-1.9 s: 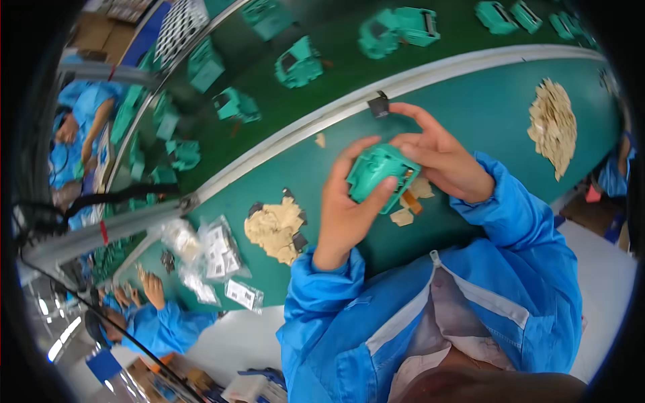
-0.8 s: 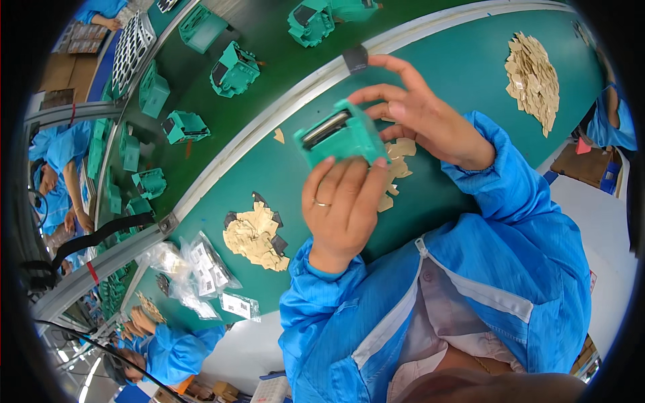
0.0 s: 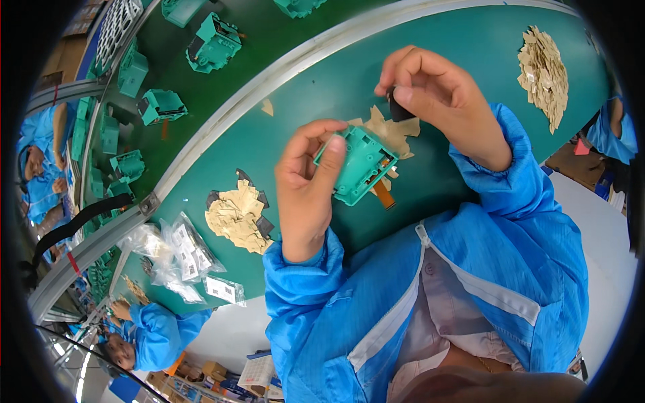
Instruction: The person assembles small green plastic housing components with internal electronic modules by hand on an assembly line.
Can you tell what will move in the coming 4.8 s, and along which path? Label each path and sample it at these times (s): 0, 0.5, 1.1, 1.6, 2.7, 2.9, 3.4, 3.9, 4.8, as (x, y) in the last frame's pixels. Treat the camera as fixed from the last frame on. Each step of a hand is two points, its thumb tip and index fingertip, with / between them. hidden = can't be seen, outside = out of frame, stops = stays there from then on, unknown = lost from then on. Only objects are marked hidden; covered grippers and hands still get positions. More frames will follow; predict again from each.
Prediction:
green plastic housing: (356, 165) (358, 166) (356, 161) (357, 160) (357, 171) (365, 167) (372, 167) (378, 162) (380, 151)
black adhesive flex patch: (400, 106) (387, 145) (383, 145) (383, 141) (389, 153) (386, 155) (387, 162) (396, 155) (395, 145)
left hand: (339, 138)/(341, 123) (352, 141)/(357, 128) (365, 150)/(358, 129) (368, 147)/(357, 127) (363, 163)/(362, 139) (363, 166)/(358, 141) (363, 167)/(354, 144) (371, 164)/(361, 141) (377, 154)/(364, 133)
right hand: (398, 94)/(399, 86) (388, 132)/(399, 128) (383, 141)/(388, 130) (383, 138)/(389, 127) (386, 144)/(389, 146) (387, 140)/(385, 150) (389, 153)/(391, 151) (400, 142)/(403, 149) (401, 139)/(400, 136)

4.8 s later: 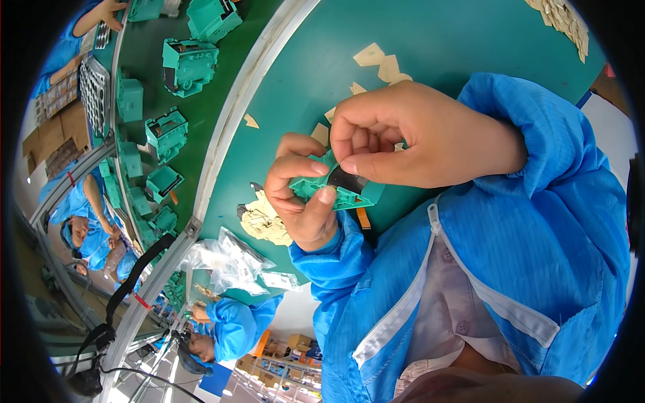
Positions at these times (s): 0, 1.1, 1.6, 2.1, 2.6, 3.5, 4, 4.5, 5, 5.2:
green plastic housing: (338, 184) (326, 176) (328, 170) (319, 137) (372, 95) outside outside stops
black adhesive flex patch: (347, 180) (337, 171) (324, 171) (315, 141) hidden hidden hidden hidden hidden hidden
bunch of beige backing paper scraps: (373, 77) (373, 77) (373, 77) (373, 77) (373, 77) (386, 84) (392, 69) outside outside outside
left hand: (333, 191)/(320, 167) (332, 184)/(308, 166) (310, 194)/(290, 166) (327, 143)/(281, 106) (319, 96)/(291, 80) (375, 95)/(302, 67) (418, 116)/(356, 72) outside (470, 70)/(419, 16) (512, 37)/outside
right hand: (352, 172)/(353, 166) (343, 160)/(326, 132) (330, 150)/(347, 163) (318, 124)/(338, 121) (372, 84)/(363, 51) outside (489, 130)/(460, 79) (468, 13)/outside outside outside

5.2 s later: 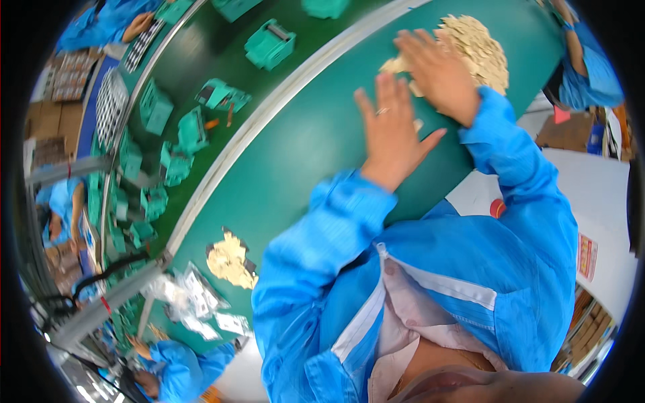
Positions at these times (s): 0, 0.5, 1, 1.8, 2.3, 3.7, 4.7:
bunch of beige backing paper scraps: (415, 69) (439, 89) hidden hidden hidden hidden hidden
black adhesive flex patch: hidden hidden hidden (230, 237) (215, 268) (283, 194) (287, 182)
beige backing paper piece: hidden hidden hidden (246, 222) (231, 254) (304, 185) (314, 174)
left hand: (440, 131)/(404, 80) (424, 157)/(411, 125) (240, 240)/(223, 241) (234, 237)/(223, 236) (218, 257)/(212, 256) (288, 200)/(281, 194) (282, 193)/(275, 181)
right hand: (416, 66)/(403, 43) (468, 63)/(464, 46) (317, 163)/(312, 159) (289, 208)/(288, 206) (291, 206)/(290, 205) (298, 196)/(288, 189) (292, 180)/(282, 170)

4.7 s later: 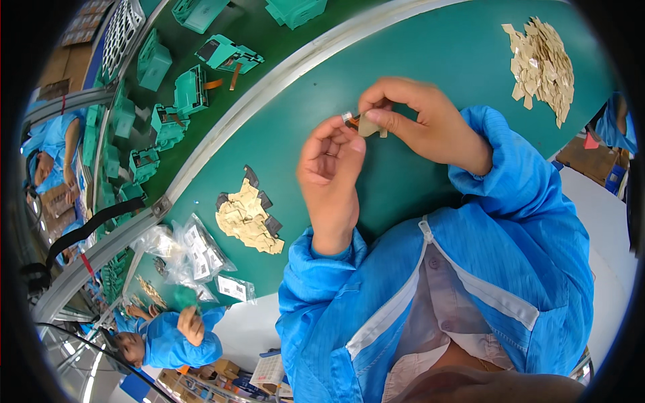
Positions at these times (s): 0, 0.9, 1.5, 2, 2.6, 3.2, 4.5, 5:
black adhesive flex patch: (363, 123) (345, 124) (355, 124) (386, 186) (392, 206) (230, 52) (405, 5) (342, 45)
beige backing paper piece: (371, 126) (354, 123) (359, 115) (384, 130) (366, 150) stops
green plastic housing: (295, 9) (295, 9) (295, 9) (295, 9) (295, 9) (295, 9) (399, 84) (354, 124)
green plastic housing: (190, 89) (190, 89) (190, 89) (190, 89) (190, 89) (190, 89) (187, 250) (222, 282)
left hand: (354, 136)/(345, 119) (340, 134)/(333, 123) (348, 138)/(339, 127) (364, 185)/(318, 160) (381, 203)/(342, 162) (308, 171)/(285, 157) (214, 254)/(196, 255) (241, 282)/(220, 282)
right hand: (371, 122)/(359, 107) (362, 132)/(361, 117) (374, 117)/(374, 111) (407, 133)/(393, 124) (406, 202)/(401, 195) (306, 71)/(251, 47) (417, 108)/(414, 18) (379, 147)/(364, 44)

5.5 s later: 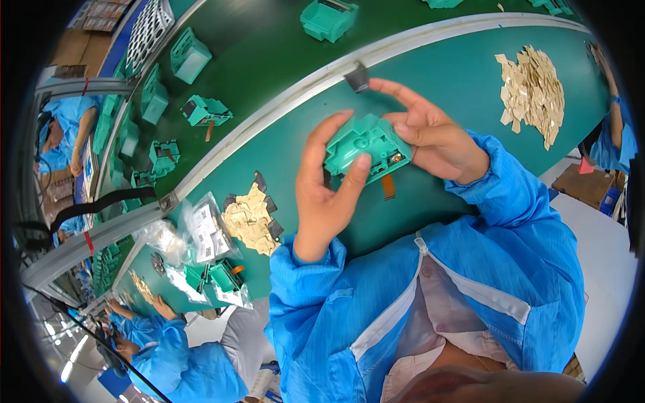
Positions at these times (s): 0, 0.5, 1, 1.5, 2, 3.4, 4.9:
black adhesive flex patch: (358, 78) (390, 104) (397, 161) (397, 164) (397, 163) (401, 157) (411, 167)
green plastic housing: (367, 149) (356, 187) (365, 193) (361, 193) (357, 196) (354, 201) (356, 214)
left hand: (366, 158)/(345, 115) (357, 161)/(348, 136) (371, 161)/(372, 147) (383, 168)/(378, 147) (384, 162)/(378, 147) (387, 165)/(384, 145) (390, 173)/(383, 154)
right hand: (398, 124)/(369, 85) (402, 112)/(397, 96) (395, 154)/(397, 152) (398, 158)/(402, 153) (402, 153)/(410, 154) (407, 151)/(412, 150) (410, 155)/(415, 163)

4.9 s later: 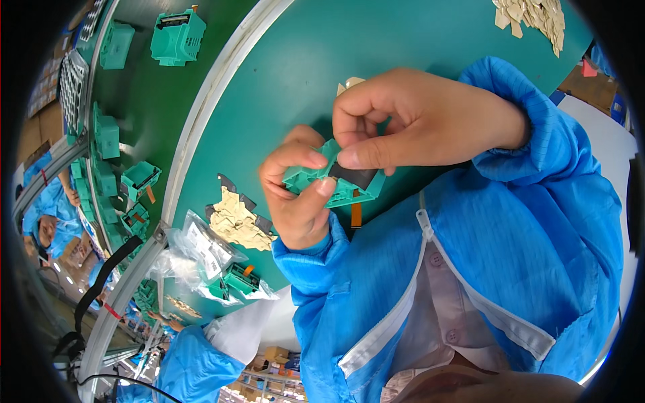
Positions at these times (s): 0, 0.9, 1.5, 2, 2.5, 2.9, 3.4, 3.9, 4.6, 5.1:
black adhesive flex patch: (354, 172) (350, 184) (346, 174) (347, 164) (338, 162) (322, 142) hidden hidden hidden hidden
green plastic housing: (335, 177) (338, 183) (335, 177) (334, 170) (330, 162) (324, 150) (206, 14) (200, 23) (189, 39) (189, 39)
green plastic housing: (178, 37) (178, 37) (178, 37) (178, 37) (178, 37) (178, 37) (178, 37) (144, 105) (256, 78) (265, 69)
flex patch with beige backing: hidden hidden hidden hidden hidden hidden hidden hidden (232, 180) (331, 129)
left hand: (331, 182)/(315, 158) (329, 193)/(314, 168) (330, 183)/(314, 160) (317, 183)/(299, 158) (314, 178)/(295, 153) (299, 168)/(289, 138) (253, 172)/(225, 158) (244, 218)/(222, 216) (243, 182)/(229, 183) (331, 144)/(315, 128)
right hand: (345, 163)/(361, 158) (342, 174)/(365, 167) (344, 165)/(364, 159) (351, 158)/(362, 153) (344, 150)/(354, 134) (331, 117)/(322, 141) (189, 4)/(202, 9) (165, 79)/(147, 83) (312, 104)/(277, 103) (329, 122)/(318, 111)

